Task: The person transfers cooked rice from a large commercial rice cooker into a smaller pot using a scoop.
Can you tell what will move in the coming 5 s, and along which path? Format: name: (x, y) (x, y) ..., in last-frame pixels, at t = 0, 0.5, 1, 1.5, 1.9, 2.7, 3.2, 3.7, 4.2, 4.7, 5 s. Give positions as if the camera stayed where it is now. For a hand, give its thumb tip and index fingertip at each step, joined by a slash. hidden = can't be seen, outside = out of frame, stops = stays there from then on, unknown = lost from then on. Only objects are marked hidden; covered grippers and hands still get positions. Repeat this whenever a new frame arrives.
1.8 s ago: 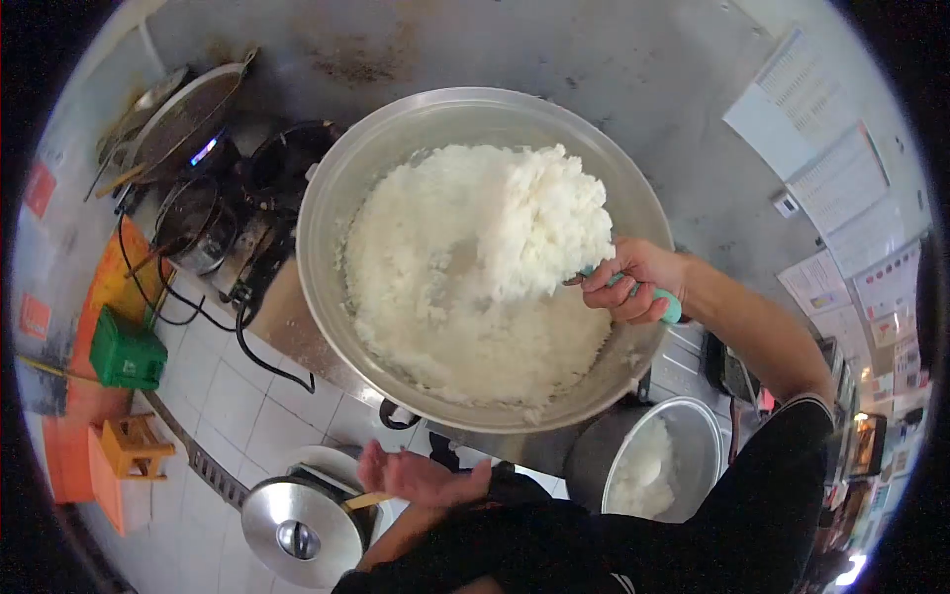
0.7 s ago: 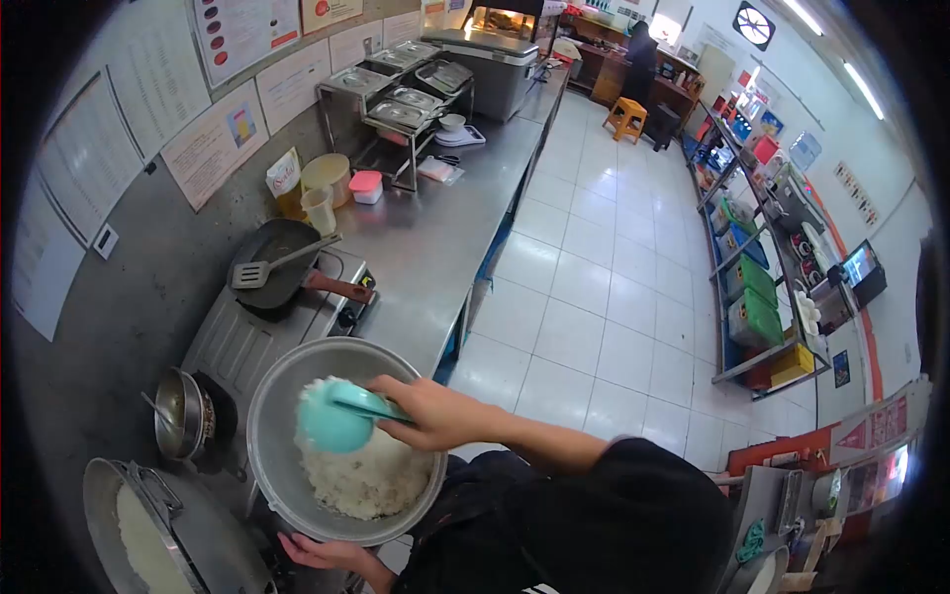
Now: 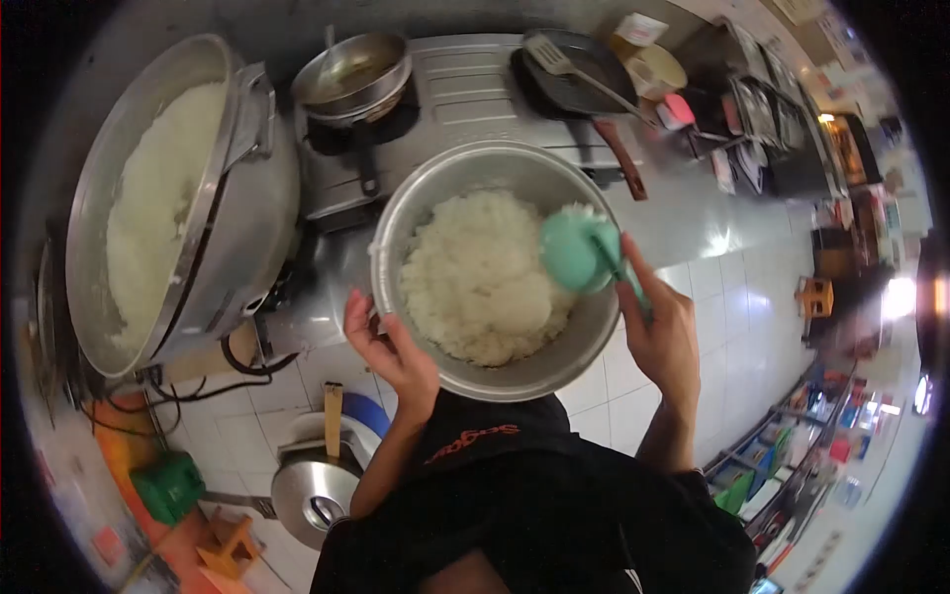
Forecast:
teal plastic scoop: (582, 251) (557, 279) (546, 298) (481, 214) (536, 329) (507, 226) (559, 268) (570, 294) (536, 354) (420, 141) (121, 217)
left hand: (389, 317)/(362, 300) (395, 312)/(371, 292) (389, 317)/(363, 301) (390, 316)/(360, 302) (388, 321)/(360, 311) (390, 317)/(362, 306) (381, 318)/(356, 307) (378, 314)/(355, 297) (380, 324)/(360, 308) (238, 380)/(211, 391) (196, 354)/(147, 379)
right hand: (614, 287)/(626, 231) (577, 293)/(574, 266) (570, 305)/(557, 271) (506, 234)/(512, 216) (567, 328)/(564, 312) (529, 239)/(537, 232) (586, 295)/(587, 268) (590, 333)/(593, 286) (570, 367)/(566, 340) (418, 205)/(403, 174) (124, 189)/(117, 178)

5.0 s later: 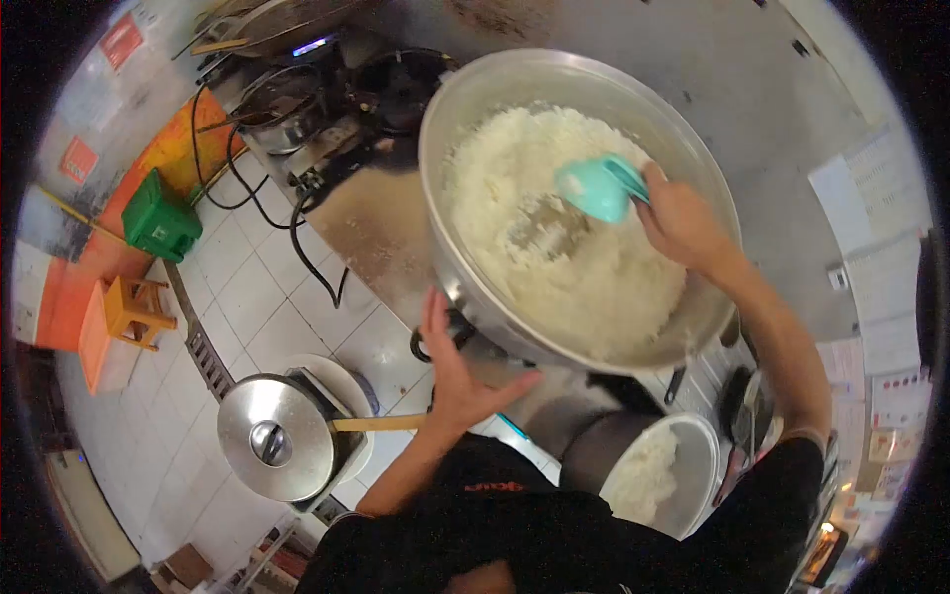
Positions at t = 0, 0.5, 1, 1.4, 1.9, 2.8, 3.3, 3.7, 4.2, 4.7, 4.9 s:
teal plastic scoop: (601, 189) (510, 144) (508, 185) (530, 215) (540, 235) (656, 239) (686, 431) (683, 502) (679, 498) (714, 274) (554, 143)
left hand: (529, 367)/(436, 293) (533, 356)/(439, 263) (532, 359)/(438, 265) (530, 343)/(439, 263) (534, 352)/(444, 272) (551, 371)/(455, 313) (670, 525)/(684, 446) (598, 495)/(596, 473) (593, 467)/(584, 446) (545, 385)/(470, 328) (550, 370)/(443, 293)
right hand: (644, 199)/(648, 181) (546, 143)/(538, 128) (548, 192)/(537, 168) (565, 228)/(578, 230) (566, 259)/(577, 246) (669, 278)/(682, 273) (683, 460)/(679, 458) (677, 526)/(682, 517) (669, 525)/(682, 510) (725, 329)/(717, 313) (592, 156)/(597, 144)

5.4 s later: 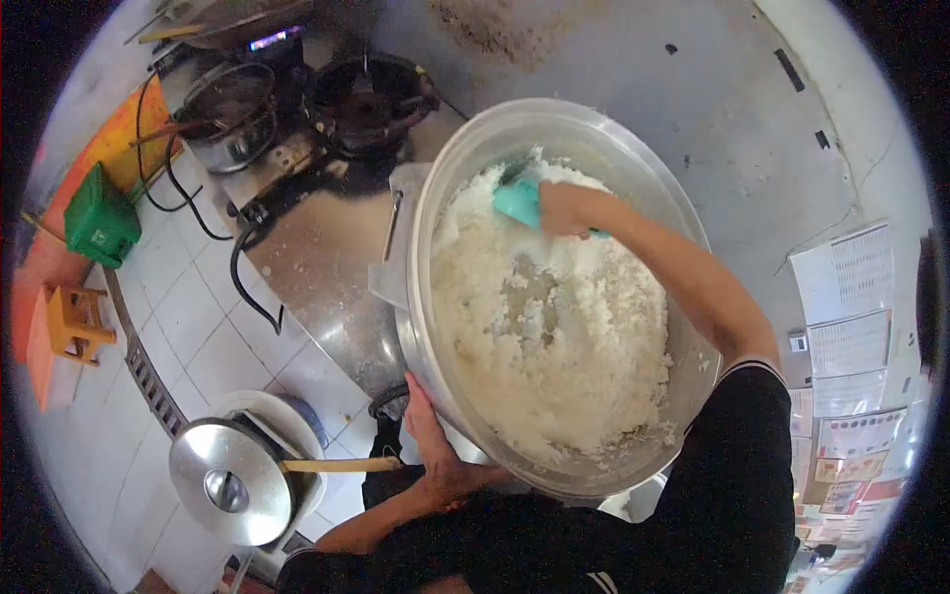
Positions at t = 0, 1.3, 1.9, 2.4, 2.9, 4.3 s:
teal plastic scoop: (521, 203) (558, 363) (750, 491) (625, 544) (647, 544) (623, 531)
left hand: (520, 463)/(401, 379) (517, 468)/(409, 390) (684, 591)/(702, 508) (568, 538)/(568, 516) (577, 541)/(576, 522) (573, 523)/(565, 508)
right hand: (561, 215)/(565, 208) (596, 389)/(596, 376) (731, 515)/(728, 503) (624, 563)/(636, 555) (649, 558)/(653, 547) (628, 540)/(632, 534)

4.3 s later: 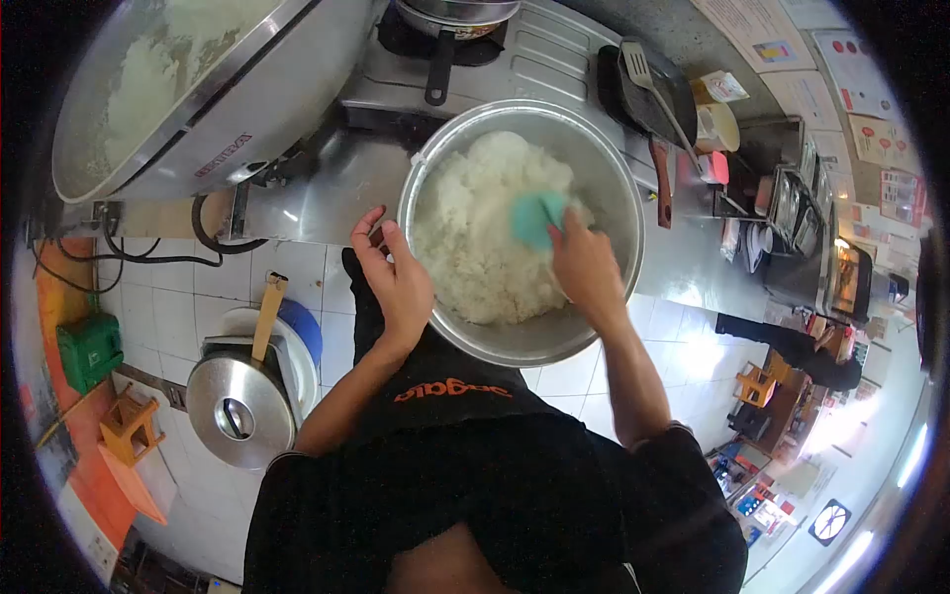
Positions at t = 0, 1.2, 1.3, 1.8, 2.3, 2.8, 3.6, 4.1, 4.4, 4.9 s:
teal plastic scoop: (540, 218) (617, 274) (548, 310) (653, 220) (599, 376) (581, 339) (552, 383) (574, 363) (546, 384) (574, 359)
left hand: (391, 225)/(379, 211) (399, 222)/(381, 212) (396, 222)/(380, 212) (381, 225)/(372, 213) (345, 328)/(342, 332) (359, 320)/(356, 321) (279, 220)/(274, 165) (514, 176)/(515, 133) (380, 137)/(369, 115) (455, 216)/(463, 188)
right hand: (555, 230)/(567, 221) (631, 292)/(634, 266) (570, 316)/(564, 290) (666, 265)/(678, 240) (587, 365)/(580, 368) (570, 330)/(560, 332) (543, 375)/(536, 374) (555, 359)/(554, 358) (538, 373)/(531, 376) (559, 358)/(556, 354)

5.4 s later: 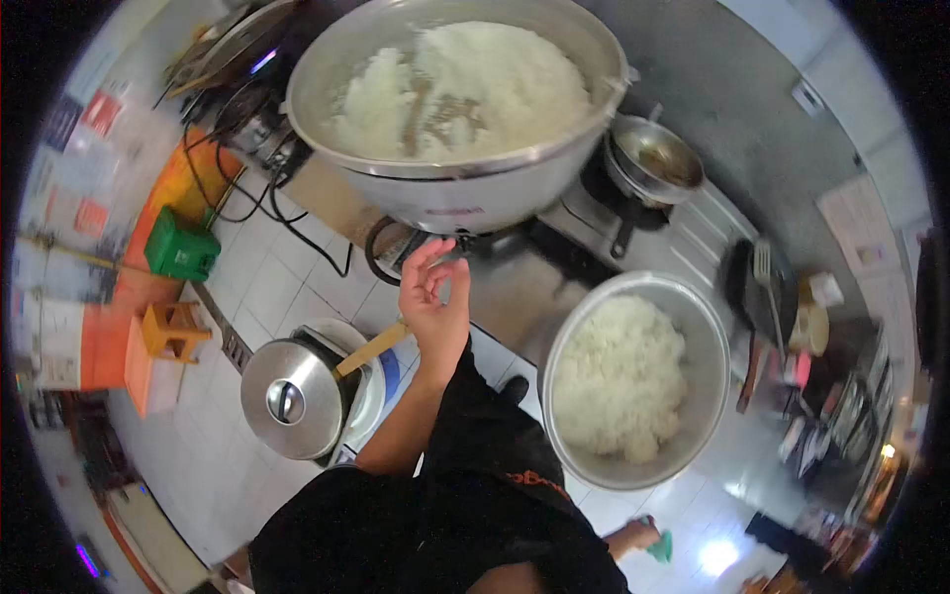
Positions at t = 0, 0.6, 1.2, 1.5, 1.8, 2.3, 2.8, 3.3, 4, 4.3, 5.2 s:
teal plastic scoop: (659, 545) (560, 51) (431, 148) (441, 151) (457, 172) (411, 135) (581, 47) (689, 376) (433, 69) (392, 108) (393, 91)
left hand: (463, 265)/(441, 243) (376, 202)/(316, 165) (389, 207)/(329, 163) (398, 220)/(341, 177) (399, 208)/(337, 173) (399, 205)/(337, 169) (396, 219)/(333, 177) (387, 205)/(347, 182) (390, 208)/(324, 160) (394, 200)/(354, 171) (399, 206)/(332, 175)
right hand: (650, 515)/(648, 522) (595, 69)/(601, 46) (464, 124)/(468, 120) (468, 135)/(479, 130) (482, 159)/(504, 152) (433, 131)/(444, 138) (578, 61)/(581, 58) (693, 407)/(712, 391) (456, 71)/(463, 64) (418, 96)/(418, 87) (417, 97)/(425, 95)

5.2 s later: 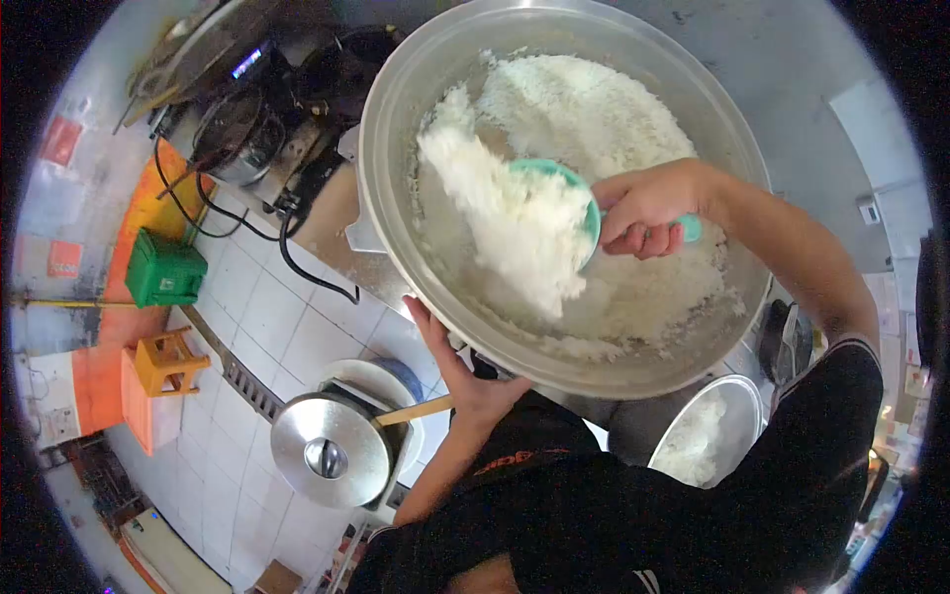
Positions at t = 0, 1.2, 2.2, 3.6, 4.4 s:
teal plastic scoop: (555, 217) (797, 378) (543, 294) (784, 429) (468, 152)
left hand: (545, 362)/(435, 304) (538, 412)/(456, 389) (483, 325)/(503, 298) (553, 401)/(497, 383) (531, 363)/(459, 318)
right hand: (602, 249)/(610, 247) (800, 414)/(808, 372) (588, 288)/(598, 290) (771, 452)/(772, 440) (497, 149)/(503, 138)

